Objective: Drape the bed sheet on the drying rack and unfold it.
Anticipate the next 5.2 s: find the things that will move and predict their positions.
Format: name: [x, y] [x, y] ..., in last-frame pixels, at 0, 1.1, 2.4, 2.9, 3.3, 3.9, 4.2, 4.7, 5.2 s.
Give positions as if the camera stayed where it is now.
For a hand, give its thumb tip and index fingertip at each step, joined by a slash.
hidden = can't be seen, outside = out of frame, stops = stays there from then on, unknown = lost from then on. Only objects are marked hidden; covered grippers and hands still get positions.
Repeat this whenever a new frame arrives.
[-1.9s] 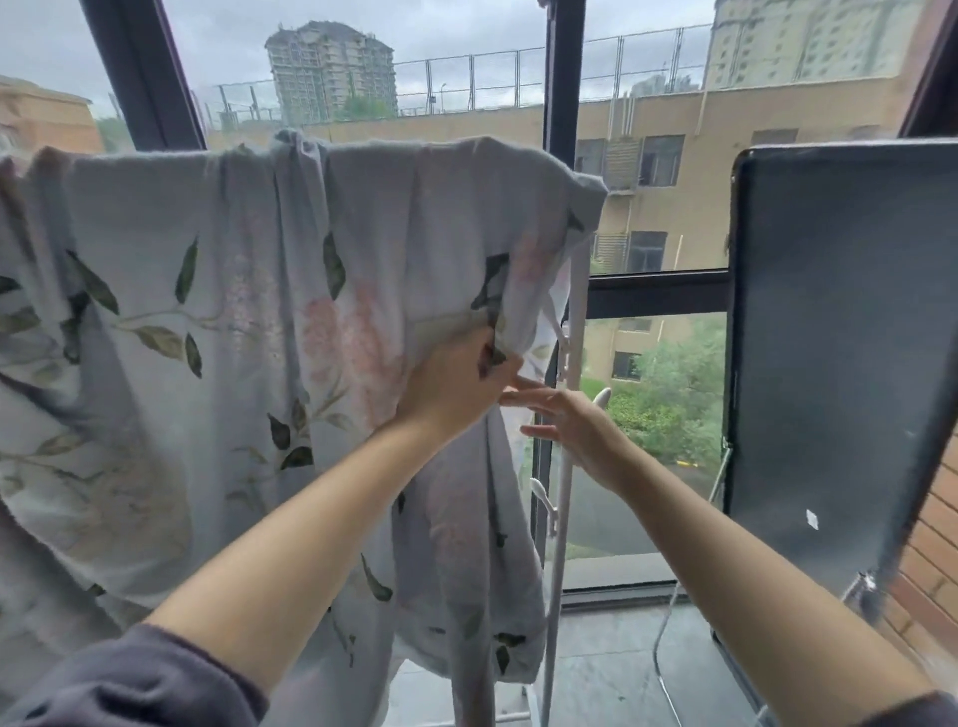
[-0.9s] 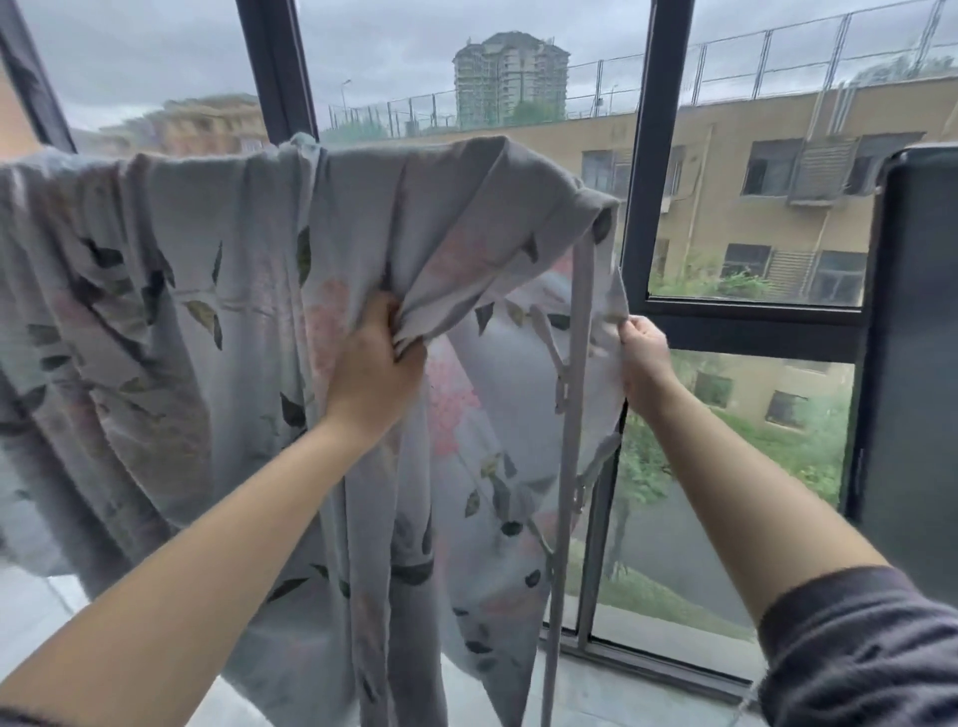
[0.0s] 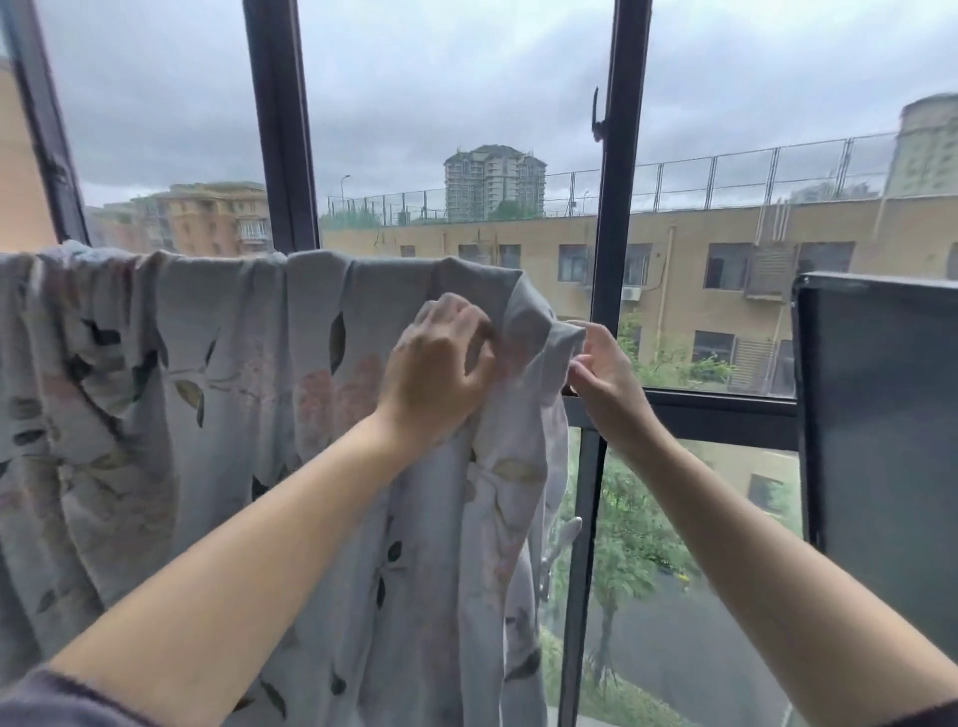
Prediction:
floral bed sheet: [247, 450] [260, 413] [284, 396] [392, 428] [394, 437] [351, 439] [352, 425] [345, 429] [255, 411]
left hand: [484, 340]/[482, 337] [484, 286]/[475, 279] [478, 289]/[470, 286] [406, 254]/[391, 282] [470, 264]/[457, 274] [455, 243]/[442, 266] [411, 234]/[399, 258] [409, 259]/[396, 279] [313, 256]/[311, 278]
right hand: [548, 355]/[550, 333] [662, 321]/[656, 306] [647, 342]/[629, 339] [801, 283]/[771, 275] [733, 354]/[727, 355] [533, 324]/[544, 350] [661, 298]/[656, 325] [577, 311]/[572, 306] [396, 234]/[430, 267]

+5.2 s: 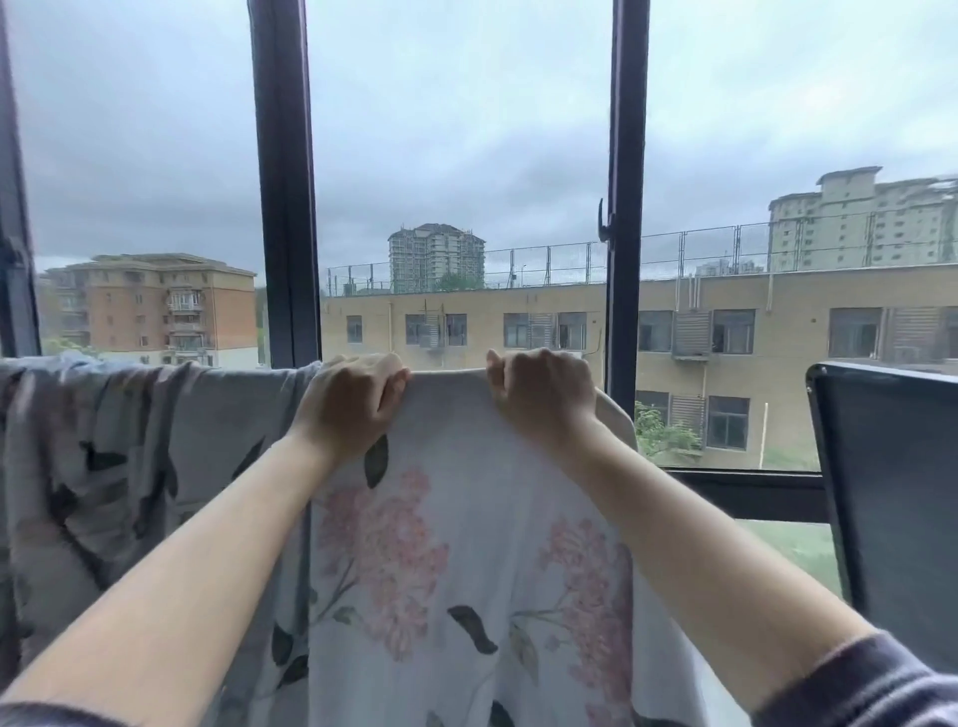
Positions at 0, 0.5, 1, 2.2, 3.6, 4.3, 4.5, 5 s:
floral bed sheet: [337, 547] [274, 541] [246, 522] [124, 539] [63, 530] [52, 544] outside outside
left hand: [402, 368]/[388, 388] [230, 353]/[223, 385] [241, 356]/[239, 387] [76, 356]/[83, 379] [33, 354]/[40, 380] [50, 338]/[31, 362] outside outside
right hand: [490, 345]/[511, 372] [508, 352]/[535, 377] [328, 356]/[352, 383] [309, 353]/[341, 392] [138, 351]/[195, 373] [165, 342]/[189, 367] [56, 352]/[75, 378] [18, 351]/[45, 374]

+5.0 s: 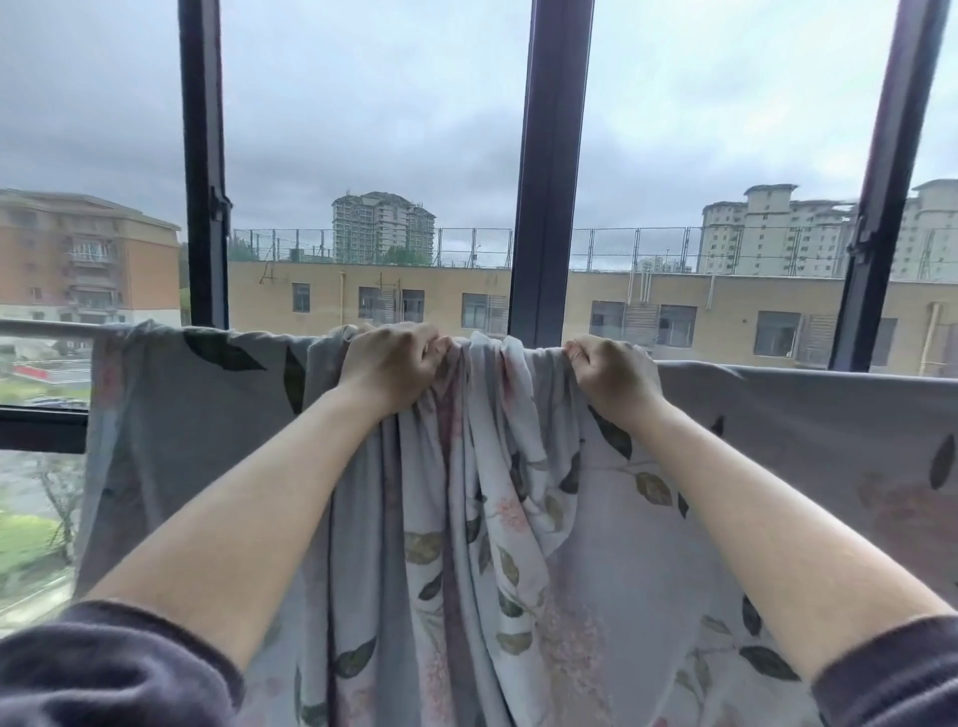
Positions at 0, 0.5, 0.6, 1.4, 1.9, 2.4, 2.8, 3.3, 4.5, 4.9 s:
floral bed sheet: [546, 547] [554, 540] [557, 539] [535, 606] [548, 590] [579, 606] [611, 561] [627, 494] [597, 510] [625, 523]
left hand: [442, 332]/[429, 347] [446, 318]/[445, 319] [480, 338]/[467, 341] [452, 478]/[444, 432] [476, 690]/[474, 675] [547, 598]/[545, 594] [579, 351]/[578, 341] [563, 271]/[551, 284] [519, 321]/[494, 330] [662, 369]/[651, 351]
right hand: [573, 338]/[575, 362] [581, 342]/[598, 370] [586, 344]/[599, 368] [599, 502]/[601, 454] outside [704, 661]/[699, 619] [721, 379]/[713, 356] [751, 308]/[746, 316] [667, 322]/[678, 354] [775, 339]/[786, 365]

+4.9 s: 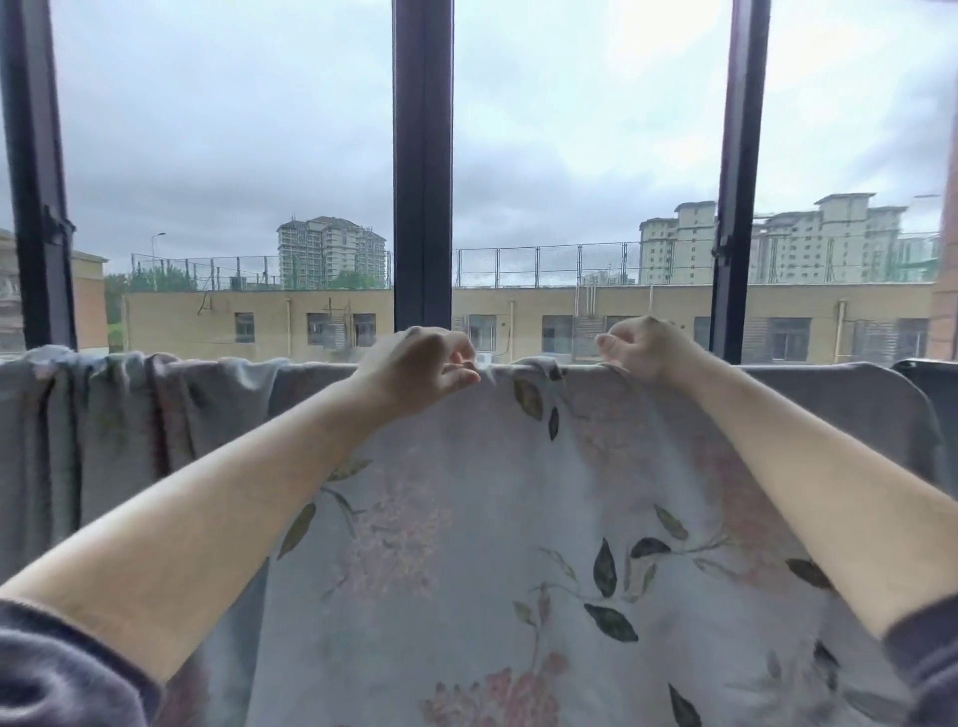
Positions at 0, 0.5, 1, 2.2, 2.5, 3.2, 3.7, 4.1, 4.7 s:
floral bed sheet: [449, 540] [519, 508] [530, 559] [308, 595] [285, 607] [257, 543] [247, 584] [193, 658] [186, 631]
left hand: [477, 374]/[471, 357] [468, 314]/[463, 321] [479, 363]/[448, 374] [172, 349]/[154, 383] [173, 362]/[163, 371] [125, 354]/[111, 386] [69, 356]/[62, 376] [54, 340]/[61, 347] [97, 332]/[98, 337]
right hand: [594, 337]/[607, 363] [680, 321]/[671, 332] [644, 349]/[652, 379] [419, 339]/[447, 364] [396, 370]/[421, 378] [253, 356]/[278, 386] [251, 351]/[278, 380] [259, 349]/[260, 358] [258, 339]/[271, 357]

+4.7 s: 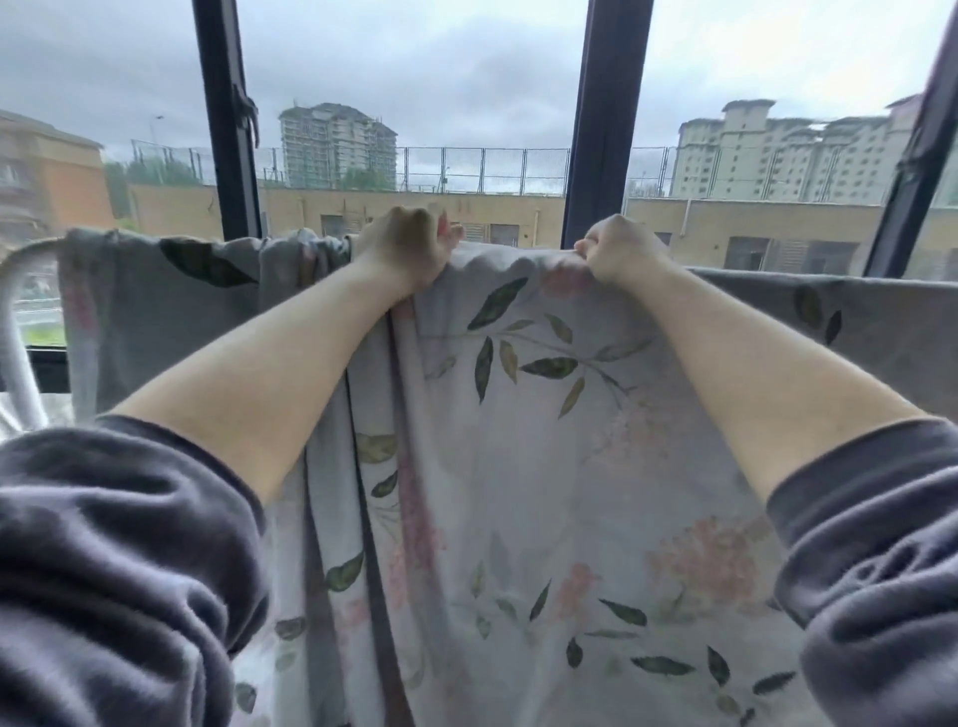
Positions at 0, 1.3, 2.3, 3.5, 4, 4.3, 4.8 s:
floral bed sheet: [546, 487] [536, 532] [521, 432] [539, 428] [535, 426] [511, 431] [390, 422]
left hand: [454, 225]/[436, 230] [443, 427]/[450, 391] [399, 258]/[401, 256] [441, 241]/[426, 266] [405, 216]/[388, 229] [305, 215]/[287, 243] [163, 220]/[173, 246]
right hand: [581, 240]/[581, 258] [538, 433]/[531, 398] [500, 266]/[490, 260] [549, 250]/[549, 265] [524, 232]/[542, 258] [438, 226]/[463, 263] [308, 223]/[327, 256]

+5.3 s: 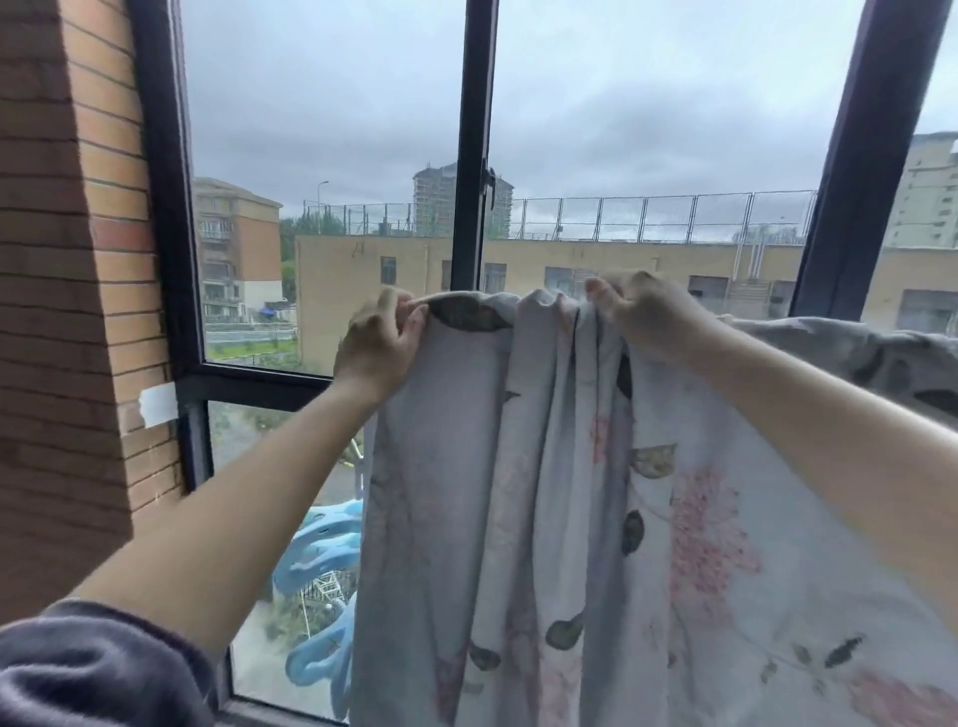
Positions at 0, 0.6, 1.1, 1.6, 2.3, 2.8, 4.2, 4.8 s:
floral bed sheet: [659, 532] [591, 489] [530, 486] [506, 511] [489, 476] [484, 489] [692, 507] [839, 564]
left hand: [419, 306]/[407, 313] [312, 189]/[321, 196] [170, 217]/[185, 207] [257, 236]/[261, 228] [108, 222]/[149, 217] [162, 363]/[142, 357] [504, 286]/[486, 315] [616, 369]/[579, 320]
right hand: [590, 278]/[598, 312] [526, 273]/[550, 297] [476, 295]/[506, 312] [471, 293]/[501, 311] [392, 293]/[424, 305] [391, 295]/[411, 285] [604, 305]/[620, 320] [855, 393]/[841, 345]

